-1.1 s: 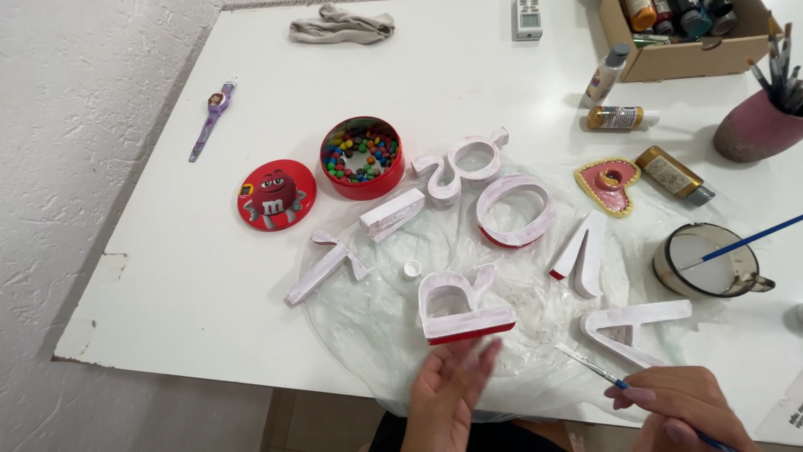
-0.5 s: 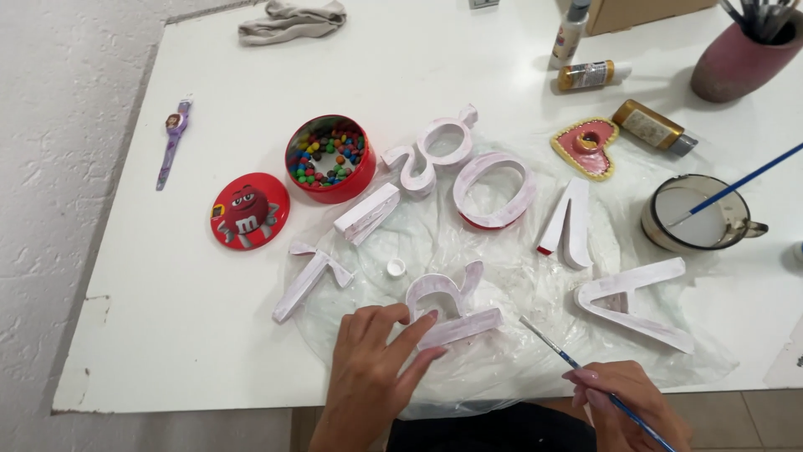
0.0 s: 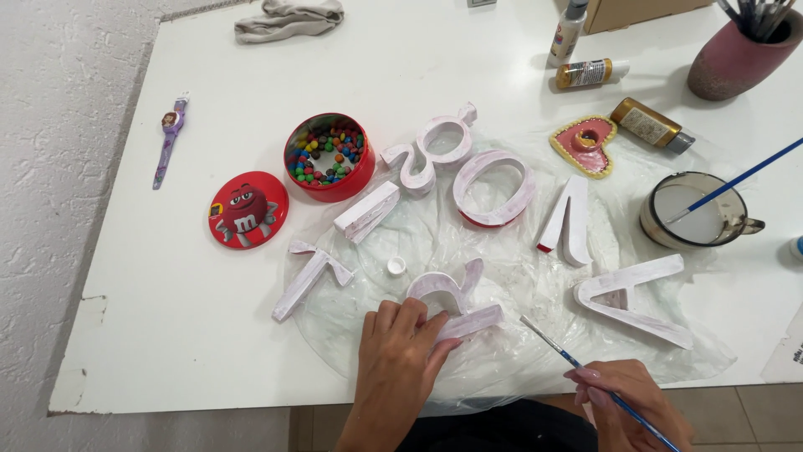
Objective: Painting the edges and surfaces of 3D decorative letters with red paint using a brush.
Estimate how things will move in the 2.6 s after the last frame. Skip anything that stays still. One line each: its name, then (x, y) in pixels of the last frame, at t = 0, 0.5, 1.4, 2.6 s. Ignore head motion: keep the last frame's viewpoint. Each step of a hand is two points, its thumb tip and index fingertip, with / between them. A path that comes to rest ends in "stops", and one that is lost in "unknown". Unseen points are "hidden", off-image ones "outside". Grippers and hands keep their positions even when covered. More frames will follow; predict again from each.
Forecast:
white 3D letter R with red edge: (455, 308) (468, 325) (466, 321) (460, 321)
thin blue paintbrush: (602, 385) (596, 344) (536, 357) (566, 291)
left hand: (457, 341)/(446, 317) (469, 357)/(453, 341) (471, 359)/(451, 321) (496, 398)/(503, 369)
right hand: (597, 382)/(583, 377) (555, 334)/(544, 320) (517, 339)/(498, 332) (532, 280)/(527, 278)

